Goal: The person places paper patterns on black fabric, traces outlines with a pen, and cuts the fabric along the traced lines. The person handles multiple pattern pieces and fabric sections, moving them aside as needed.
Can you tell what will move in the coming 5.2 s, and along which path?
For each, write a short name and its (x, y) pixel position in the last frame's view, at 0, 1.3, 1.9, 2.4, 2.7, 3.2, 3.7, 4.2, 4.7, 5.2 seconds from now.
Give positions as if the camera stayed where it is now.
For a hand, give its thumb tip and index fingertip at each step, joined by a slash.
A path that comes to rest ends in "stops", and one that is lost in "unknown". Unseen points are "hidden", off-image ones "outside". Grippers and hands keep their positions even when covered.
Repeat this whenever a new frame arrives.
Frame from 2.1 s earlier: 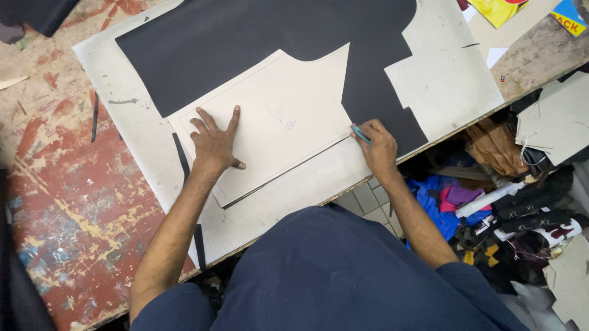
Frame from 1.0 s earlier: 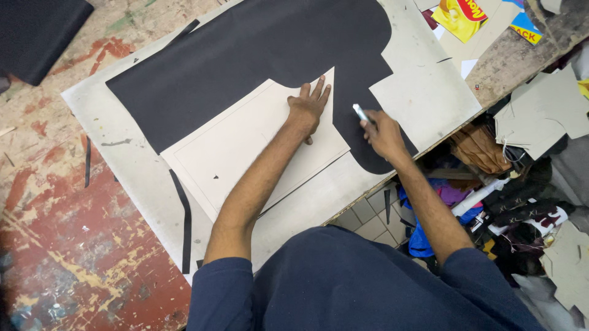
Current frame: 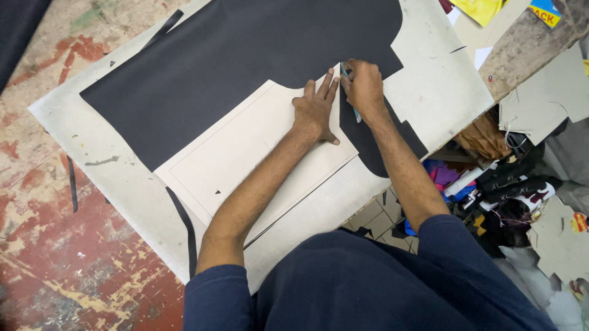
teal cutting knife: (346, 75) (366, 162) (392, 109) (278, 75) (270, 77) (340, 68) (364, 28) (381, 32) (348, 94) (346, 106)
left hand: (337, 150)/(333, 80) (336, 146)/(330, 77) (335, 139)/(322, 92) (329, 131)/(309, 107) (329, 133)/(280, 94) (325, 134)/(275, 91) (324, 135)/(272, 90) (323, 131)/(294, 79) (326, 131)/(317, 79) (330, 130)/(318, 80)
right hand: (342, 76)/(345, 65) (363, 166)/(363, 154) (387, 121)/(385, 109) (282, 77)/(277, 68) (277, 83)/(272, 71) (316, 75)/(302, 78) (346, 46)/(334, 53) (358, 46)/(342, 47) (338, 66)/(339, 65) (338, 78)/(341, 76)

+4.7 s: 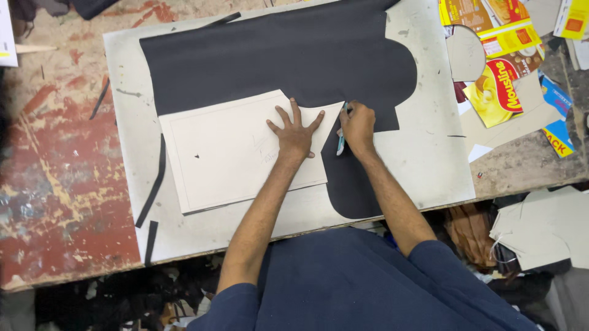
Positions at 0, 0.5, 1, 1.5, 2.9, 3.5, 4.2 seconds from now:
large cream pattern piece: (247, 149) (247, 149) (250, 147) (215, 168) (415, 86) stops
teal cutting knife: (342, 136) (337, 145) (321, 176) (341, 164) (377, 159) (378, 162) (358, 172)
black fabric garment panel: hidden hidden hidden hidden (239, 164) (240, 162) (222, 171)
left hand: (313, 159)/(324, 113) (317, 160)/(324, 115) (213, 193)/(169, 185) (170, 230)/(163, 216) (165, 190)/(161, 181) (191, 198)/(189, 188) (169, 179)/(175, 172)
right hand: (343, 109)/(344, 109) (339, 119)/(342, 119) (312, 181)/(321, 169) (322, 173)/(327, 146) (360, 169)/(363, 144) (363, 167)/(372, 147) (363, 168)/(369, 158)

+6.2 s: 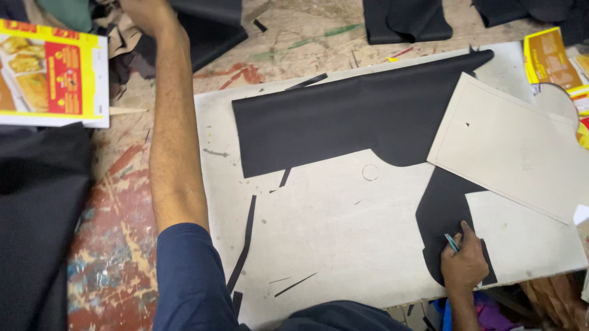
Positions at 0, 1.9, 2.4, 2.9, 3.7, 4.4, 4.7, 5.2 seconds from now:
large cream pattern piece: (511, 147) outside outside stops
teal cutting knife: (452, 243) outside (574, 308) (546, 275) (497, 215) (517, 215) (525, 222) (530, 227)
black fabric garment panel: (202, 18) hidden hidden hidden hidden (196, 39) stops
large yellow printed cardboard pattern: (51, 75) (51, 75) (51, 75) (51, 75) (51, 75) (51, 75) (31, 70) (273, 153)
right hand: (458, 236)/(465, 225) outside (566, 277)/(557, 276) (511, 318)/(504, 319) (501, 220)/(503, 212) (514, 216)/(519, 216) (520, 219)/(528, 219) (523, 223)/(530, 222)

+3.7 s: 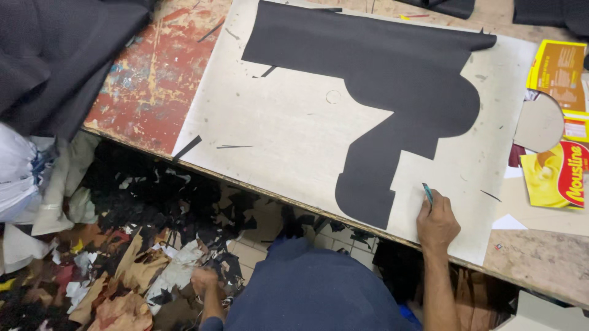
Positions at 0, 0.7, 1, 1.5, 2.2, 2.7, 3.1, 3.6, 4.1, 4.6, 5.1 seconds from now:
teal cutting knife: (428, 193) (449, 207) (450, 212) (448, 212) outside outside (397, 290) (419, 233) (560, 221) outside outside
large yellow printed cardboard pattern: outside outside outside (267, 47) outside outside stops
Mousline cardboard pattern with curved cutout: (566, 124) (566, 124) (566, 124) (566, 124) (566, 124) (566, 124) (566, 124) (566, 124) (585, 141) outside outside
left hand: (209, 256)/(206, 265) outside outside outside (368, 243)/(385, 241) (373, 271)/(385, 265) (373, 264)/(382, 256) (356, 191)/(366, 185) (340, 168)/(350, 165) (340, 170)/(348, 168) (345, 171)/(350, 166)
right hand: (429, 199)/(434, 193) (446, 206)/(451, 208) (448, 207)/(454, 211) (443, 205)/(451, 209) outside (479, 321)/(465, 318) (398, 281)/(399, 279) (420, 234)/(429, 228) (560, 201)/(569, 211) outside outside

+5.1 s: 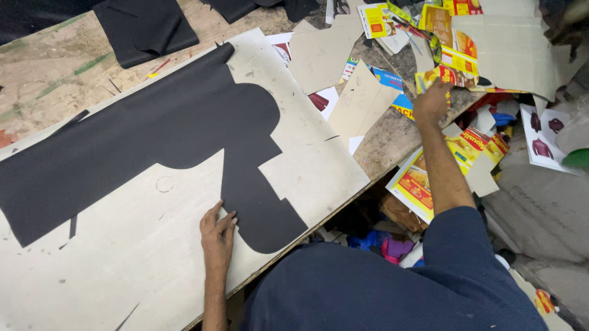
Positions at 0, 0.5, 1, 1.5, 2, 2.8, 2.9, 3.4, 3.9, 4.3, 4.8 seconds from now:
teal cutting knife: (361, 56) (347, 42) (343, 24) (341, 84) (337, 154) (298, 211) (285, 222) (274, 234) (278, 234) (279, 235) (332, 220)
Mousline cardboard pattern with curved cutout: (451, 55) (443, 82) stops
small pointed cardboard pattern, printed on one side: hidden hidden hidden hidden (298, 147) (260, 196) (254, 190) (254, 204) (255, 200) (253, 202) (258, 203)
left hand: (236, 221)/(235, 213) (247, 219)/(236, 209) (247, 220)/(235, 211) (246, 219)/(236, 210) (248, 217)/(237, 209) (249, 223)/(238, 198) (249, 224)/(232, 196) (228, 201)/(221, 187) (228, 194)/(221, 176) (229, 193)/(217, 170) (227, 194)/(232, 176)
right hand: (426, 90)/(438, 77) (353, 46)/(346, 30) (346, 40)/(336, 4) outside (325, 162)/(322, 147) (288, 214)/(291, 202) (290, 221)/(283, 211) (270, 239)/(270, 225) (272, 238)/(275, 219) (270, 239)/(274, 220) (320, 222)/(319, 213)

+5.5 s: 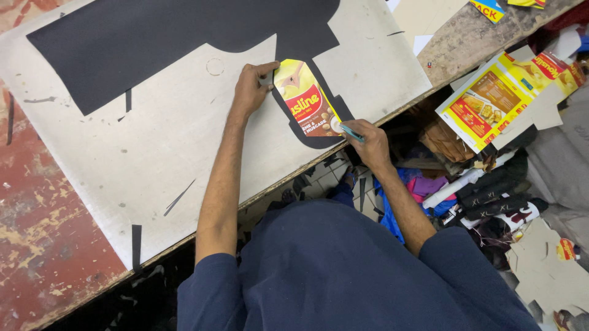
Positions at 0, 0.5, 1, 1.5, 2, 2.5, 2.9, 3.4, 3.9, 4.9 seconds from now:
teal cutting knife: (351, 132) (349, 132) (360, 120) (342, 114) (334, 117) (335, 118) (336, 118) (334, 119) (336, 135) hidden
left hand: (273, 86)/(278, 61) (289, 77)/(269, 39) (321, 129)/(336, 130) (269, 99)/(269, 86) (273, 97)/(274, 89) (275, 97)/(275, 91) (274, 97)/(274, 91) (275, 95)/(277, 85) (317, 125)/(307, 67) (307, 112)/(334, 59)
right hand: (344, 133)/(344, 124) (345, 134)/(342, 123) (345, 124)/(344, 104) (330, 123)/(334, 102) (323, 128)/(330, 106) (324, 128)/(332, 108) (323, 127)/(331, 106) (323, 127)/(330, 106) (342, 145)/(334, 126) (317, 147)/(314, 138)

